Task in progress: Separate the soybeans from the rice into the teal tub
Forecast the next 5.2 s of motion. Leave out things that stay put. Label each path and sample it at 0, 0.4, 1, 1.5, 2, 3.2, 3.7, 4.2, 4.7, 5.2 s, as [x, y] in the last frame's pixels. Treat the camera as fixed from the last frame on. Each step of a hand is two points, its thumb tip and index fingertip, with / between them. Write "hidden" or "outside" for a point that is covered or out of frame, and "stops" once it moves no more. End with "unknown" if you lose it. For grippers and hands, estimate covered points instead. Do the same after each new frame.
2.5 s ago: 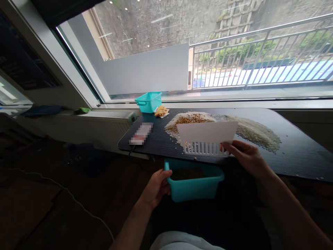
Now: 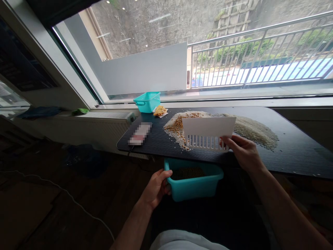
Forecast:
white slotted plastic scraper: [209, 133] [207, 135] [204, 132] [201, 131] [199, 138] [205, 131] [207, 129] [207, 132] stops
right hand: [222, 137]/[221, 142] [220, 138]/[220, 143] [218, 137]/[218, 144] [215, 136]/[215, 142] [215, 140]/[214, 144] [218, 136]/[217, 140] [217, 135]/[218, 141] [221, 135]/[219, 139] [222, 135]/[221, 138] [220, 135]/[219, 141]

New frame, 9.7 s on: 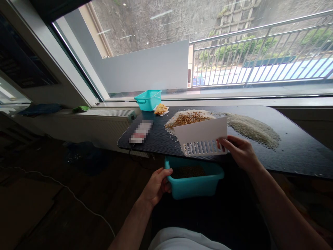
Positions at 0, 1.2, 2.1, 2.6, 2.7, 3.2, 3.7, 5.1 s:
white slotted plastic scraper: [202, 137] [207, 133] [205, 135] [204, 136] [206, 132] [204, 134] [201, 135] [215, 143]
right hand: [219, 138]/[220, 147] [222, 135]/[221, 142] [221, 136]/[220, 144] [220, 137]/[220, 145] [222, 135]/[220, 142] [219, 137]/[219, 144] [217, 139]/[216, 145] [224, 156]/[224, 162]

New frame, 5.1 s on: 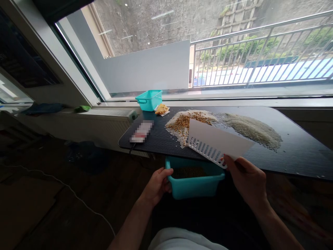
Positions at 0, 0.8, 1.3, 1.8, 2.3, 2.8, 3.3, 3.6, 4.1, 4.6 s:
white slotted plastic scraper: [215, 144] [212, 130] [209, 131] [205, 131] [206, 132] [204, 132] [199, 136] [197, 136] [210, 127] [206, 131]
right hand: [225, 156]/[225, 163] [223, 136]/[224, 144] [221, 137]/[221, 143] [217, 135]/[217, 140] [220, 136]/[219, 141] [218, 137]/[218, 143] [213, 140]/[213, 146] [212, 141]/[211, 146] [220, 134]/[219, 139] [218, 135]/[217, 138]

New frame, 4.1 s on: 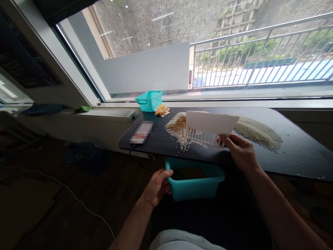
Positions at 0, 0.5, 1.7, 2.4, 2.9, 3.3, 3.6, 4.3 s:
white slotted plastic scraper: [210, 128] [206, 132] [208, 133] [202, 135] [198, 139] [198, 139] [199, 139] [190, 144]
right hand: [220, 135]/[219, 140] [218, 136]/[217, 140] [223, 136]/[220, 140] [216, 139]/[215, 143] [214, 142]/[213, 148] [215, 143]/[213, 146] [216, 142]/[214, 146] [200, 156]/[201, 160]

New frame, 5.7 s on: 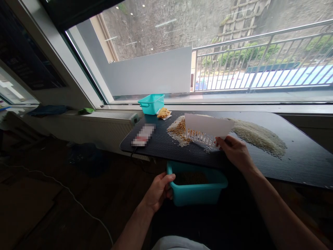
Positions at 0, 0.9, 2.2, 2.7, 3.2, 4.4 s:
white slotted plastic scraper: [207, 131] [215, 135] [209, 135] [206, 136] [198, 150] [219, 125]
right hand: [217, 138]/[217, 143] [226, 141]/[225, 148] [222, 141]/[221, 147] [219, 142]/[219, 147] [213, 158]/[210, 155] [226, 134]/[227, 137]

